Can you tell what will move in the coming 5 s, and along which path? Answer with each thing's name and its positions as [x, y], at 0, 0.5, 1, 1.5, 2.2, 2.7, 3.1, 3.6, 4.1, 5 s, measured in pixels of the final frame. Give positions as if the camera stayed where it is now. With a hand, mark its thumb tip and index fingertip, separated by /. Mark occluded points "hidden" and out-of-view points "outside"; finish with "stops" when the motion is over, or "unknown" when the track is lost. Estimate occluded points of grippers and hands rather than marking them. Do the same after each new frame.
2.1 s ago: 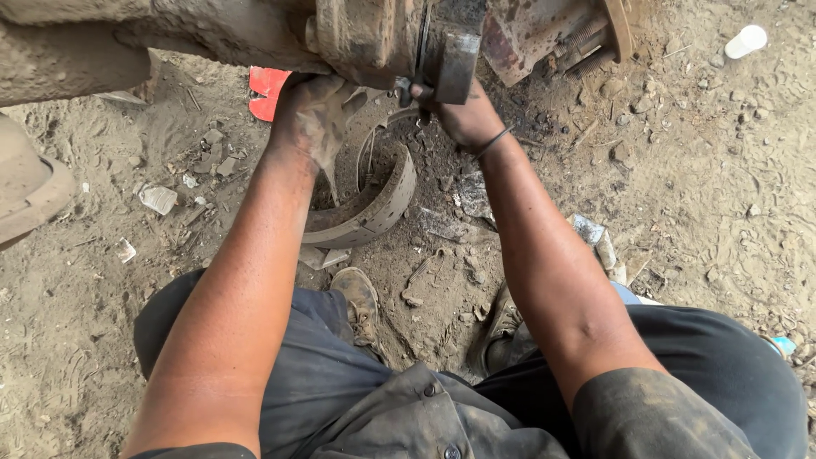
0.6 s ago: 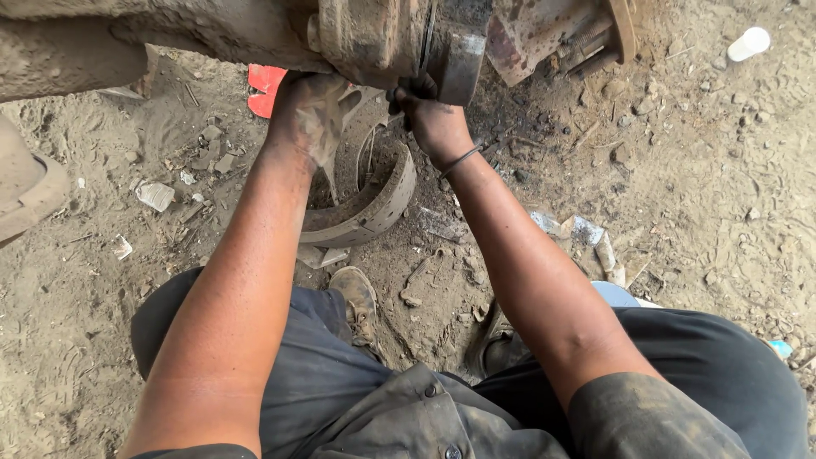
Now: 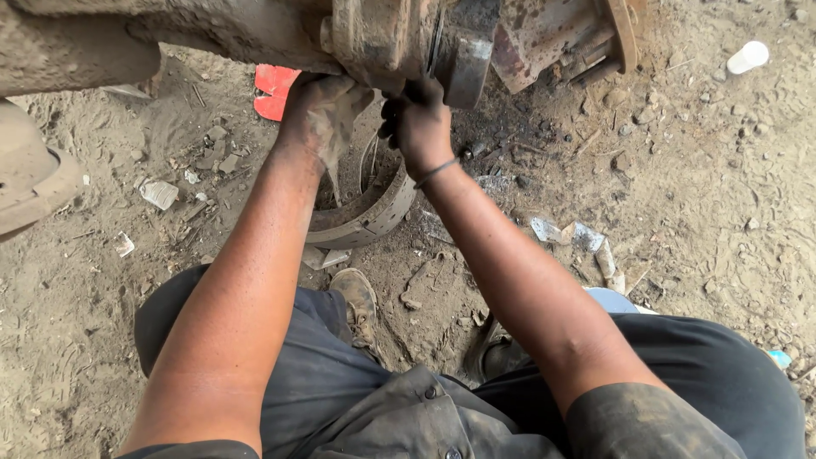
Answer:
flat metal scraper blade: [411, 103] [420, 99] [383, 131] [401, 149] [431, 90] [419, 89] [398, 116] [382, 121] [411, 99] [428, 65]
left hand: [349, 79]/[362, 59] [347, 78]/[373, 58] [350, 61]/[371, 57] [357, 46]/[373, 33] [363, 52]/[381, 47] [341, 70]/[329, 59] [351, 57]/outside [400, 101]/outside [414, 102]/outside [427, 101]/outside
right hand: [398, 94]/[390, 97] [415, 101]/[409, 100] [392, 139]/[383, 142] [426, 144]/[419, 141] [459, 103]/[450, 98] [434, 103]/[438, 102] [404, 116]/[391, 108] [382, 109]/[370, 95] [413, 109]/[406, 107] [457, 74]/[442, 72]

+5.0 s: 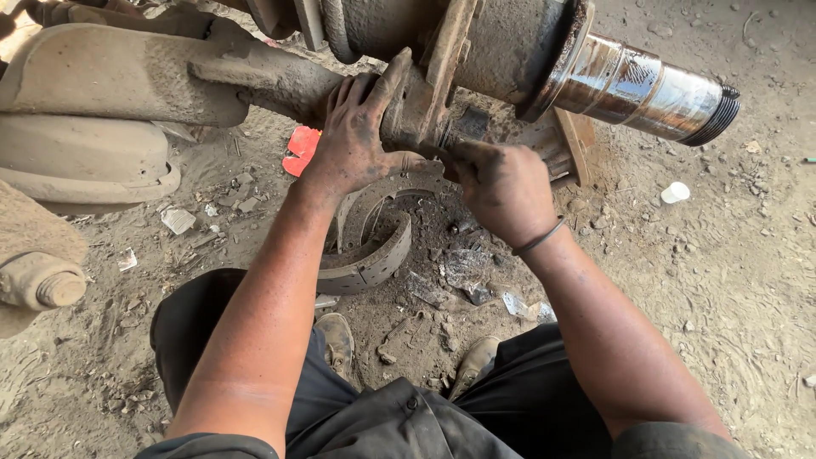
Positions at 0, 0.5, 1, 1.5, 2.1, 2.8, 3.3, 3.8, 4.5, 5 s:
flat metal scraper blade: [436, 152] [436, 155] [428, 161] [493, 93] [463, 130] [480, 113] [461, 131] [459, 140] [453, 168] [457, 166]
right hand: [455, 161]/[445, 158] [449, 161]/[444, 165] [444, 169]/[422, 158] [464, 100]/[462, 102] [442, 129]/[437, 142] [455, 111]/[450, 113] [445, 122]/[438, 124] [440, 134]/[432, 144] [437, 151]/[432, 164] [437, 149]/[434, 163]

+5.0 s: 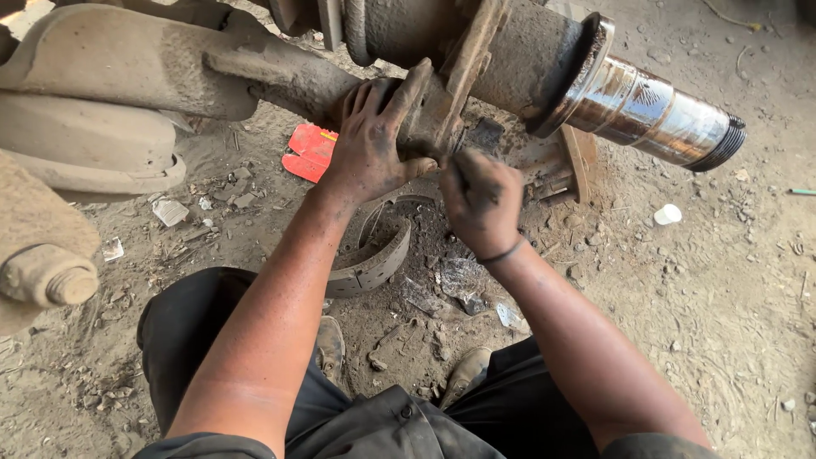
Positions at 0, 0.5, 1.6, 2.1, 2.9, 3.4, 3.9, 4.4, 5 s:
flat metal scraper blade: [467, 176] [477, 162] [458, 163] [462, 144] [462, 148] [439, 134] [441, 138] [461, 122] [463, 128]
left hand: [448, 179]/[420, 64] [433, 168]/[423, 63] [398, 146]/[413, 56] [398, 135]/[413, 55] [395, 132]/[413, 58] stops
right hand: [447, 158]/[444, 172] [452, 147]/[447, 155] [439, 144]/[432, 146] [444, 133]/[441, 137] [442, 131]/[434, 139] [432, 128]/[435, 137] [436, 131]/[432, 143] [457, 105]/[446, 117] [451, 113]/[449, 122]

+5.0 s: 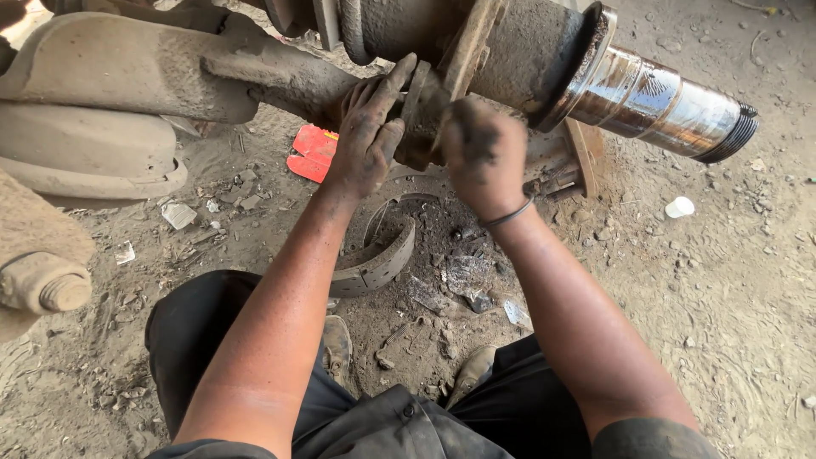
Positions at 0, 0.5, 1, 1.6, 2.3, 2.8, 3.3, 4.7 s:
flat metal scraper blade: [464, 125] [497, 111] [499, 77] [472, 114] [474, 149] [510, 122] [521, 101] [453, 135]
left hand: [394, 129]/[412, 55] [398, 124]/[411, 55] [401, 120]/[411, 57] [401, 110]/[404, 57] [402, 109]/[407, 62] [401, 108]/[405, 60] [401, 110]/[400, 59] [392, 110]/[404, 67]
right hand: [452, 110]/[449, 119] [468, 95]/[460, 109] [495, 72]/[488, 64] [469, 90]/[470, 88] [467, 126]/[464, 127] [496, 99]/[484, 108] [501, 88]/[489, 91] [450, 121]/[451, 118]

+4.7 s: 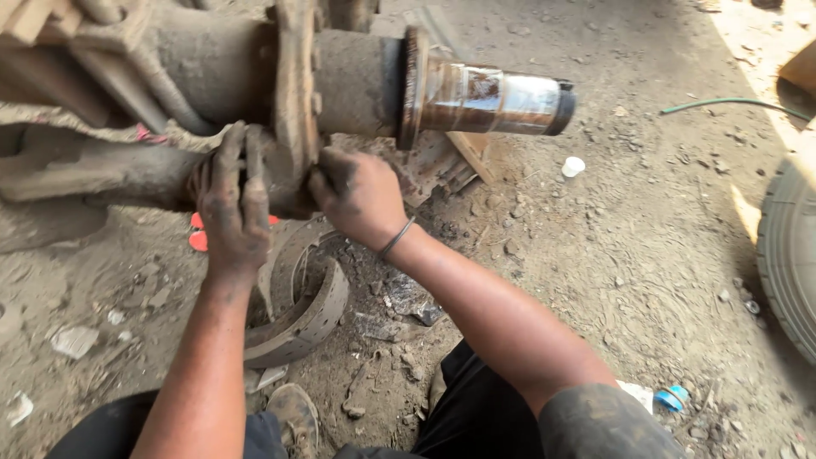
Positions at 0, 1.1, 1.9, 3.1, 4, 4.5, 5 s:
flat metal scraper blade: [326, 176] [332, 166] [363, 153] [370, 152] [353, 160] [352, 172] [349, 189]
right hand: [318, 164]/[319, 161] [319, 167]/[317, 152] [342, 164]/[336, 156] [348, 149]/[338, 146] [338, 160]/[335, 162] [333, 172]/[336, 176] [335, 190]/[340, 192]

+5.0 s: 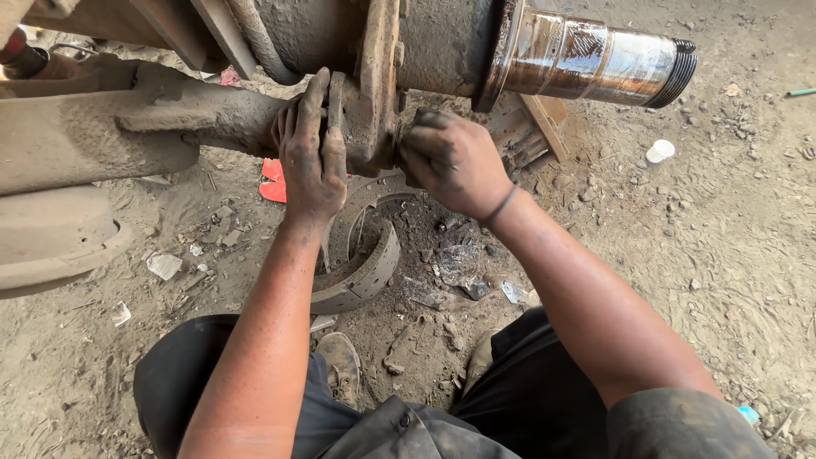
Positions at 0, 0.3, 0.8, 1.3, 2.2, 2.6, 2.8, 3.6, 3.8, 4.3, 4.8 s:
flat metal scraper blade: [418, 150] [419, 139] [406, 162] [414, 146] [410, 124] [392, 129] [407, 132] [417, 120] [412, 127] [401, 143] [384, 138]
right hand: [404, 150]/[409, 152] [412, 143]/[410, 139] [404, 154]/[404, 155] [404, 146]/[407, 148] [386, 116]/[392, 124] [382, 118]/[383, 127] [389, 115]/[391, 129] [383, 117]/[374, 130] [388, 122]/[375, 128] [377, 127]/[370, 134] [362, 137]/[356, 123]

